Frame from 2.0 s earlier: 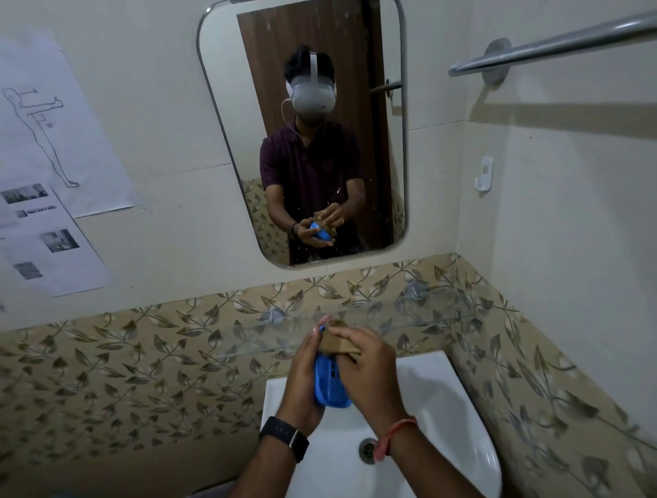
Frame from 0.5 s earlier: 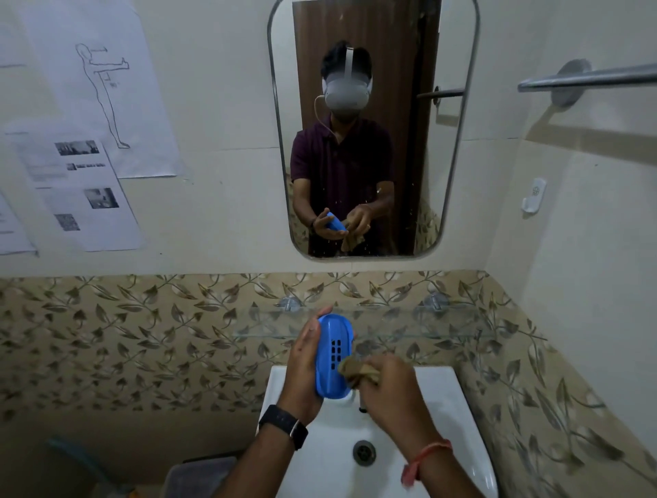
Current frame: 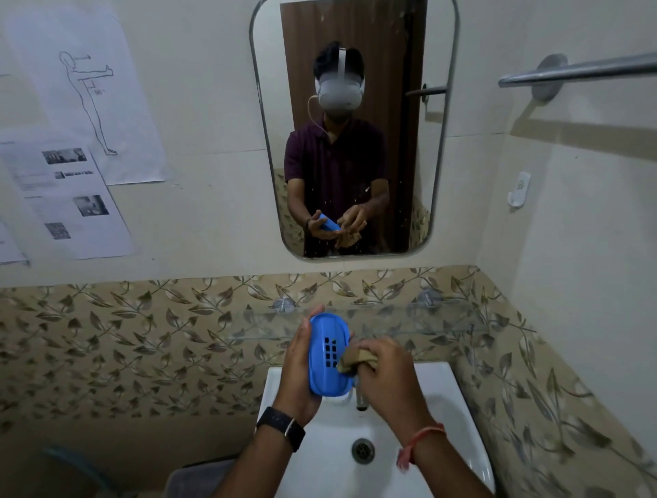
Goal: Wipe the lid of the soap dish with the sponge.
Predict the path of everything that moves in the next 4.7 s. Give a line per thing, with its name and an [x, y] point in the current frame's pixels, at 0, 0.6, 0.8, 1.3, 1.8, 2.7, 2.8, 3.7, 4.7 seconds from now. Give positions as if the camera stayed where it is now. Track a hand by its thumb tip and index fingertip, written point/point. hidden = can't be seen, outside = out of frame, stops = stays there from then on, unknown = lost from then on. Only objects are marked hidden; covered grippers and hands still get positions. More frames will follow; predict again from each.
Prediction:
blue slotted soap dish half: [330, 354] [319, 352] [327, 353] [332, 329] [337, 337] [327, 347] [320, 344] [306, 341] [325, 364]
olive-brown sponge pad: [355, 358] [376, 342] [345, 339] [355, 397] [351, 355] [353, 379] [341, 398] [331, 365] [339, 325]
left hand: [312, 321]/[329, 309] [311, 314]/[321, 301] [321, 315]/[333, 305] [320, 290]/[332, 277] [339, 304]/[345, 289] [310, 315]/[324, 301] [300, 314]/[317, 301] [282, 313]/[299, 295] [301, 329]/[318, 316]
right hand: [361, 359]/[345, 359] [378, 345]/[365, 332] [351, 346]/[338, 324] [364, 400]/[345, 393] [351, 358]/[341, 347] [346, 371]/[343, 374] [336, 393]/[338, 404] [327, 355]/[331, 359] [333, 319]/[337, 321]

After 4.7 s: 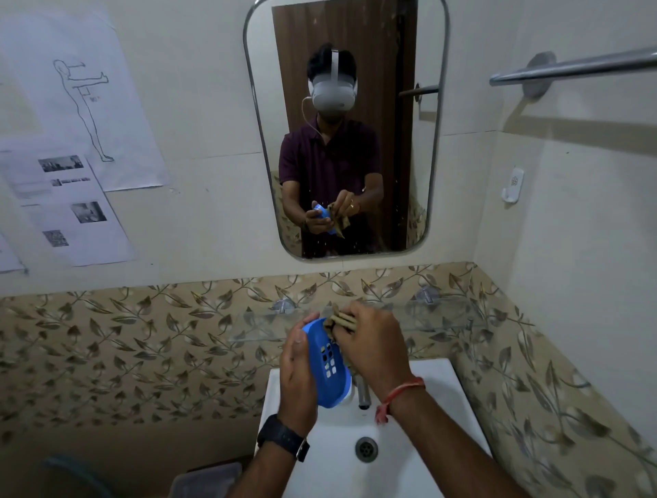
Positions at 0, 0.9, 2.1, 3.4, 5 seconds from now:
blue slotted soap dish half: [327, 362] [313, 344] [319, 359] [323, 374] hidden
olive-brown sponge pad: [340, 323] [320, 361] [335, 405] [366, 343] hidden
left hand: [303, 329]/[319, 315] [294, 329]/[310, 317] [290, 338]/[298, 336] [315, 365]/[340, 370] unknown
right hand: [334, 318]/[338, 320] [309, 364]/[307, 363] [346, 391]/[339, 386] [367, 345]/[357, 330] unknown

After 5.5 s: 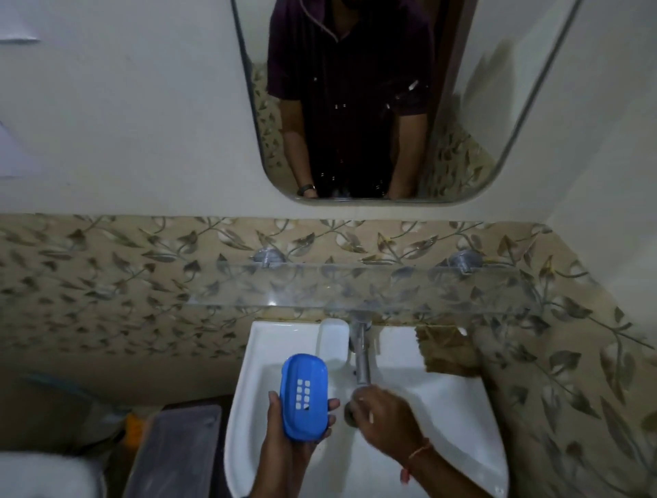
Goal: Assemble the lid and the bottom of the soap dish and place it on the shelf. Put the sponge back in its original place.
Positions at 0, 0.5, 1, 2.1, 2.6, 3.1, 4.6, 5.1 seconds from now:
blue slotted soap dish half: hidden [269, 405] [273, 364] [325, 366] [347, 353] [359, 357] [369, 285] [369, 285]
white soap dish cover: [333, 341] [333, 341] [341, 423] [353, 350] [367, 358] [359, 317] [370, 264] [370, 264]
right hand: [356, 400]/[353, 394] [319, 384]/[323, 378] [330, 413]/[347, 410] [330, 319]/[373, 332] [379, 304]/[384, 325] [400, 318]/[405, 310] [430, 279]/[429, 275] unknown

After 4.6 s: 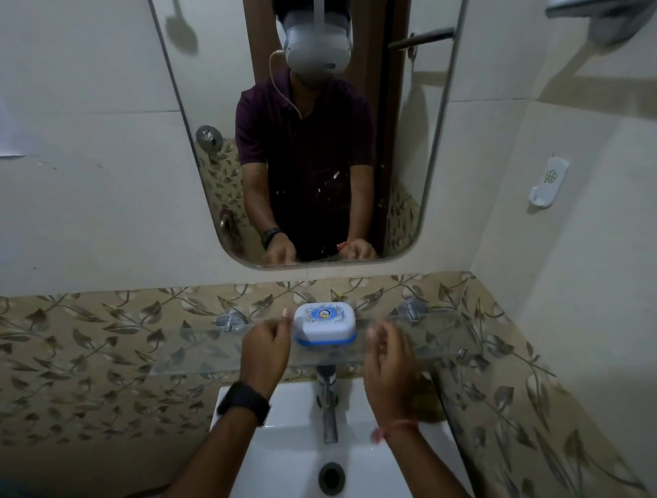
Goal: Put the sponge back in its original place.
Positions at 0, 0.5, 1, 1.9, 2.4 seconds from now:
olive-brown sponge pad: [427, 400] [427, 400] [396, 418] outside outside
left hand: [287, 312]/[289, 346] outside outside outside outside

